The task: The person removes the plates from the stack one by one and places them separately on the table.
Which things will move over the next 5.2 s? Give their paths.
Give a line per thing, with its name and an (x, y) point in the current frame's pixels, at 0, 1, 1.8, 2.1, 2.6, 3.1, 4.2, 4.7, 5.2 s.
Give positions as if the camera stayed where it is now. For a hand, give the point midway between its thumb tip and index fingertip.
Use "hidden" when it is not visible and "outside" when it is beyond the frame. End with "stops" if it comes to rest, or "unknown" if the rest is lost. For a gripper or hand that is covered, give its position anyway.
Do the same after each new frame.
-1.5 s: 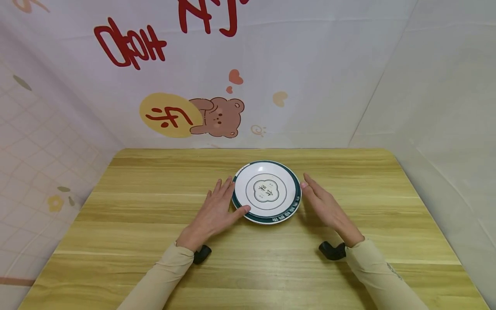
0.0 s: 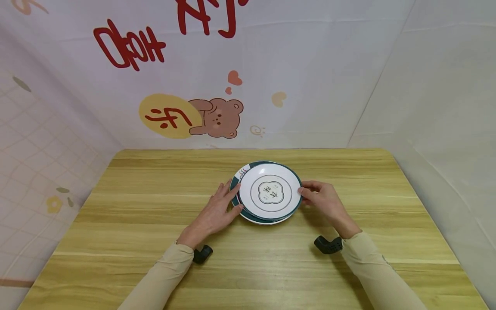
white plate with flower emblem and thin blue rim: (270, 191) (276, 190) (290, 190) (297, 191) (314, 190) (329, 190) (353, 189) (358, 189) (359, 191)
right hand: (301, 187) (308, 189) (325, 189) (333, 189) (349, 188) (365, 188) (387, 189) stops

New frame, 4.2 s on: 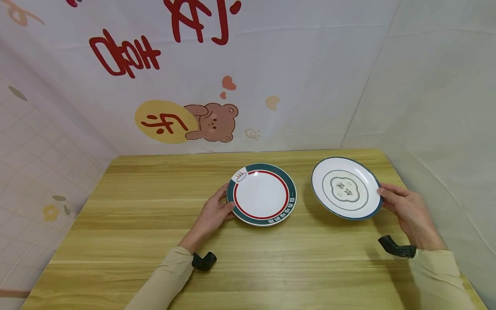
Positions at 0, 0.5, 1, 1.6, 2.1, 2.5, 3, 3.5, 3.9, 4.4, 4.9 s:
right hand: (380, 187) (383, 187) (383, 188) (382, 189) (379, 190) (382, 190) (385, 184) (362, 177) (330, 181) (305, 185) (297, 186)

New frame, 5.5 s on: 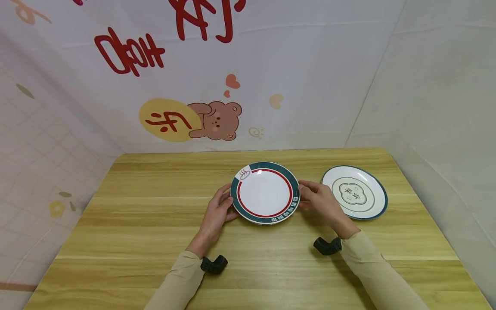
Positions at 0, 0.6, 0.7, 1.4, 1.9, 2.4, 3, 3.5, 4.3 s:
large plate with green rim and red ring: (265, 193) (269, 193) (270, 194) (271, 195) (275, 194) (282, 197) (294, 202) (305, 206) (321, 215)
right hand: (300, 185) (302, 185) (303, 185) (305, 189) (311, 191) (320, 194) (334, 199) (345, 203) (361, 212)

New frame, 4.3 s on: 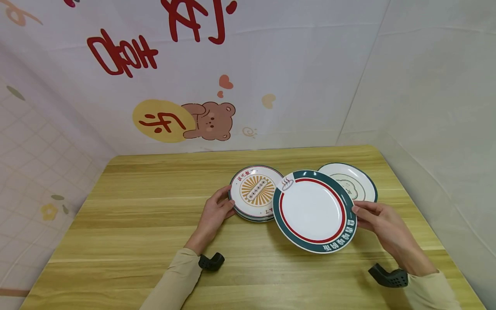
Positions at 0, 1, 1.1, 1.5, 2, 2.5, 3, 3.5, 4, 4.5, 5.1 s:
large plate with green rim and red ring: (315, 211) (337, 230) (338, 231) (348, 237) (359, 244) (368, 247) (372, 251) (376, 257) stops
right hand: (353, 207) (372, 219) (374, 220) (382, 223) (394, 228) (402, 229) (405, 231) (405, 233) (405, 234) (404, 235) (405, 231)

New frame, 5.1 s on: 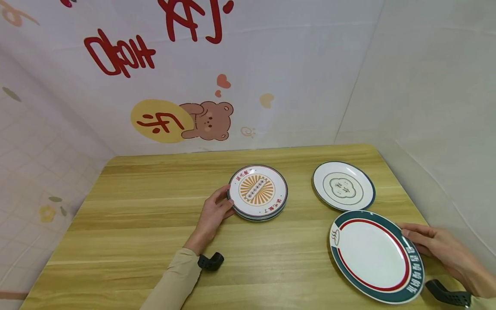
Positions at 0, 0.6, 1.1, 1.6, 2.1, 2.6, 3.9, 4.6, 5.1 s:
right hand: (404, 228) (408, 213) (394, 191) (356, 179) (324, 171) (304, 170) (285, 185) stops

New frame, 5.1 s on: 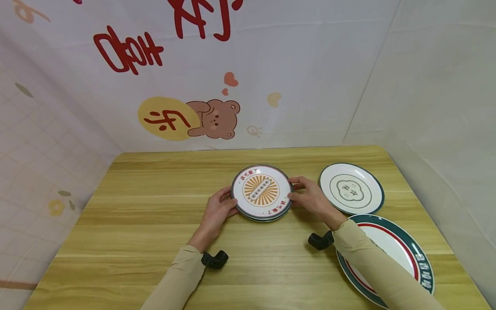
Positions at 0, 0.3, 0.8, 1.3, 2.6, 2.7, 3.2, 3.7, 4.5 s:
white plate with orange sunburst: (261, 190) (261, 191) (259, 191) (259, 191) (248, 190) (247, 190) (240, 186) (229, 185) (215, 186)
left hand: (235, 194) (235, 194) (233, 193) (233, 193) (220, 195) (219, 195) (211, 192) (199, 190) (184, 191)

